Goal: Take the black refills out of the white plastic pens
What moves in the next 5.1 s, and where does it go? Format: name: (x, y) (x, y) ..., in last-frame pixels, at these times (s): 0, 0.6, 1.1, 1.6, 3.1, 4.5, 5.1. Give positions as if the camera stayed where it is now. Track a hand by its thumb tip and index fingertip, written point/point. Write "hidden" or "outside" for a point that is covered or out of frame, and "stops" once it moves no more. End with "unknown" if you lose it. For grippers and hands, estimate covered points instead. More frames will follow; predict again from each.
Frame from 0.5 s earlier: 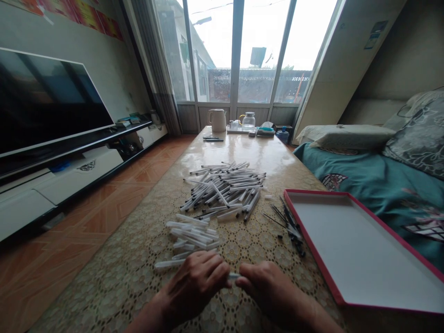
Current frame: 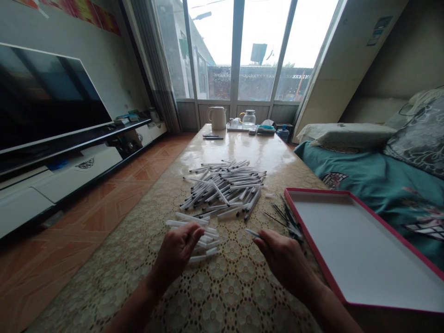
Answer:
white plastic pen: (255, 235) (229, 259) (218, 246) stops
left hand: (201, 231)/(200, 238) (236, 260)/(238, 256) (213, 243)/(214, 242) stops
right hand: (259, 241)/(263, 251) (238, 263)/(233, 239) (245, 250)/(246, 266) (245, 252)/(247, 260) (246, 251)/(247, 259) (245, 251)/(245, 255) (247, 249)/(247, 265)

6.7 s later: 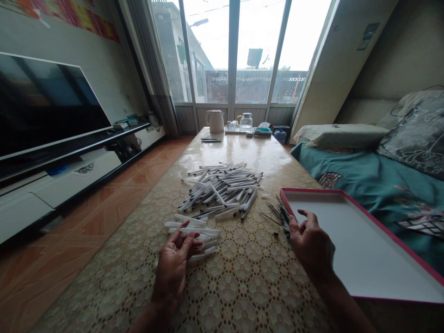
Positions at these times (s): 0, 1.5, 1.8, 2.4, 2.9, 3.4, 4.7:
white plastic pen: (199, 230) (211, 227) stops
white plastic pen: (216, 193) (216, 191) (228, 231) (232, 249) (238, 254) (238, 254) (237, 258)
left hand: (197, 233)/(190, 222) (213, 206)/(217, 208) (237, 234)/(231, 232) (224, 244)/(223, 244) (234, 252)/(233, 258) (234, 253)/(234, 254) (234, 256)/(232, 260)
right hand: (293, 220)/(298, 213) (266, 230)/(264, 231) (254, 241)/(252, 249) (243, 256)/(245, 260) stops

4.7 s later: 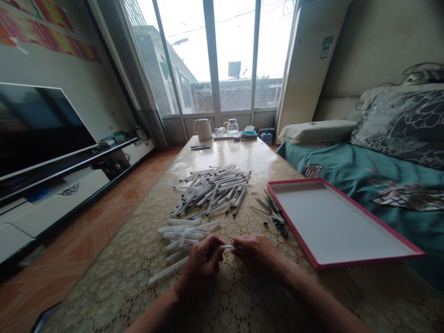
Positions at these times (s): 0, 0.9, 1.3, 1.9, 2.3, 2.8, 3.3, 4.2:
white plastic pen: (228, 247) (228, 248) (228, 247) (224, 246) (227, 249) (226, 250) (229, 260) (235, 236)
left hand: (226, 248)/(225, 252) (225, 249)/(225, 253) (223, 244)/(222, 254) (218, 239)/(215, 256) (225, 251)/(222, 258) (219, 244)/(211, 263) (225, 256)/(218, 275) (196, 227)/(192, 224)
right hand: (234, 250)/(240, 254) (232, 251)/(239, 256) (234, 252)/(240, 257) (230, 251)/(237, 254) (234, 254)/(241, 268) (229, 255)/(238, 259) (232, 260)/(238, 275) (237, 239)/(238, 245)

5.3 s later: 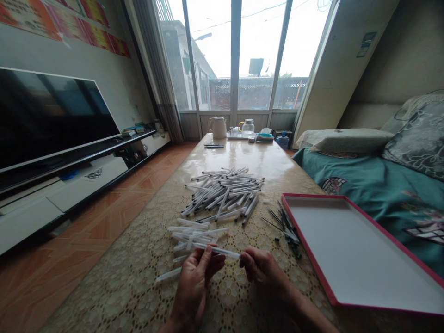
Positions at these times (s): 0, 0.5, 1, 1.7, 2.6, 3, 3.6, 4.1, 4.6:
white plastic pen: (217, 250) (217, 250) (217, 249) (218, 250) (217, 249) (215, 247) (200, 241) (213, 237) (213, 237)
black pen refill: hidden hidden hidden hidden hidden (245, 247) (281, 218) hidden hidden
left hand: (215, 247)/(214, 248) (214, 248)/(213, 252) (215, 247)/(214, 250) (215, 247)/(214, 249) (216, 247)/(216, 249) (210, 245)/(209, 248) (197, 239)/(195, 240) (204, 246)/(191, 228) (220, 211)/(222, 209)
right hand: (241, 254)/(243, 271) (239, 260)/(240, 259) (241, 255)/(241, 261) (242, 253)/(242, 261) (242, 253)/(244, 268) (243, 251)/(242, 250) (289, 226)/(291, 226) (273, 233)/(272, 229) (269, 235)/(266, 233)

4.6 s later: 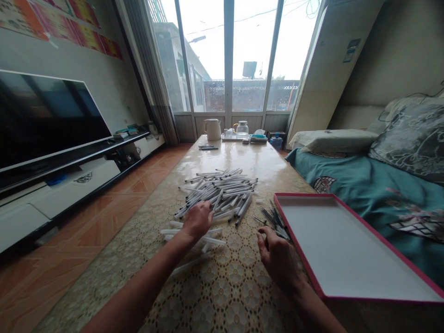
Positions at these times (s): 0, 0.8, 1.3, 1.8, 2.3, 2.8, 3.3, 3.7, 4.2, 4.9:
white plastic pen: (216, 201) (231, 245) (225, 255) (225, 283) (237, 257) (234, 242) (216, 256) (208, 253) stops
left hand: (214, 213)/(215, 211) (246, 271)/(245, 274) (219, 270)/(223, 247) (222, 289)/(214, 293) (195, 245)/(190, 270) (195, 244)/(194, 226) (220, 254)/(223, 256) (203, 252)/(202, 253) stops
right hand: (261, 235)/(258, 232) (236, 258)/(236, 262) (240, 263)/(235, 264) (229, 289)/(239, 305) (239, 261)/(247, 269) (239, 252)/(233, 249) (233, 259)/(228, 245) (235, 257)/(240, 275) (234, 257)/(237, 271) (235, 255)/(237, 268)

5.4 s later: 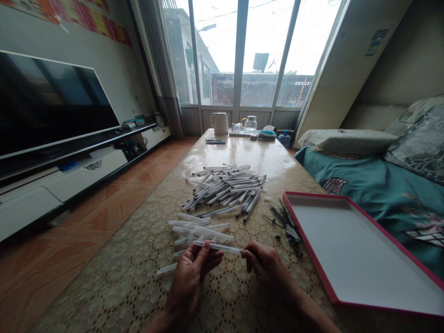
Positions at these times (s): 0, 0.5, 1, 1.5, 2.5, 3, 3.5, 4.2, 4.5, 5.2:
white plastic pen: (218, 247) (218, 247) (218, 247) (216, 246) (210, 240) (221, 265) stops
white plastic pen: hidden hidden hidden (251, 206) (251, 206) (251, 206) (251, 208) (229, 244) (229, 266) (232, 279)
black pen refill: hidden hidden hidden (245, 252) (270, 220) hidden hidden hidden hidden hidden
left hand: (213, 244)/(211, 245) (213, 243)/(210, 244) (213, 244)/(211, 245) (211, 243)/(209, 245) (204, 240)/(190, 225) (212, 246)/(208, 239) (213, 246)/(212, 243) (212, 246)/(208, 230) (222, 257)/(223, 259) (235, 287)/(229, 289)
right hand: (244, 252)/(246, 265) (242, 254)/(242, 255) (245, 251)/(245, 268) (245, 256)/(246, 259) (271, 231)/(270, 226) (252, 232)/(251, 230) (250, 214)/(251, 210) (255, 237)/(249, 243) (241, 268)/(244, 266) (236, 282)/(244, 303)

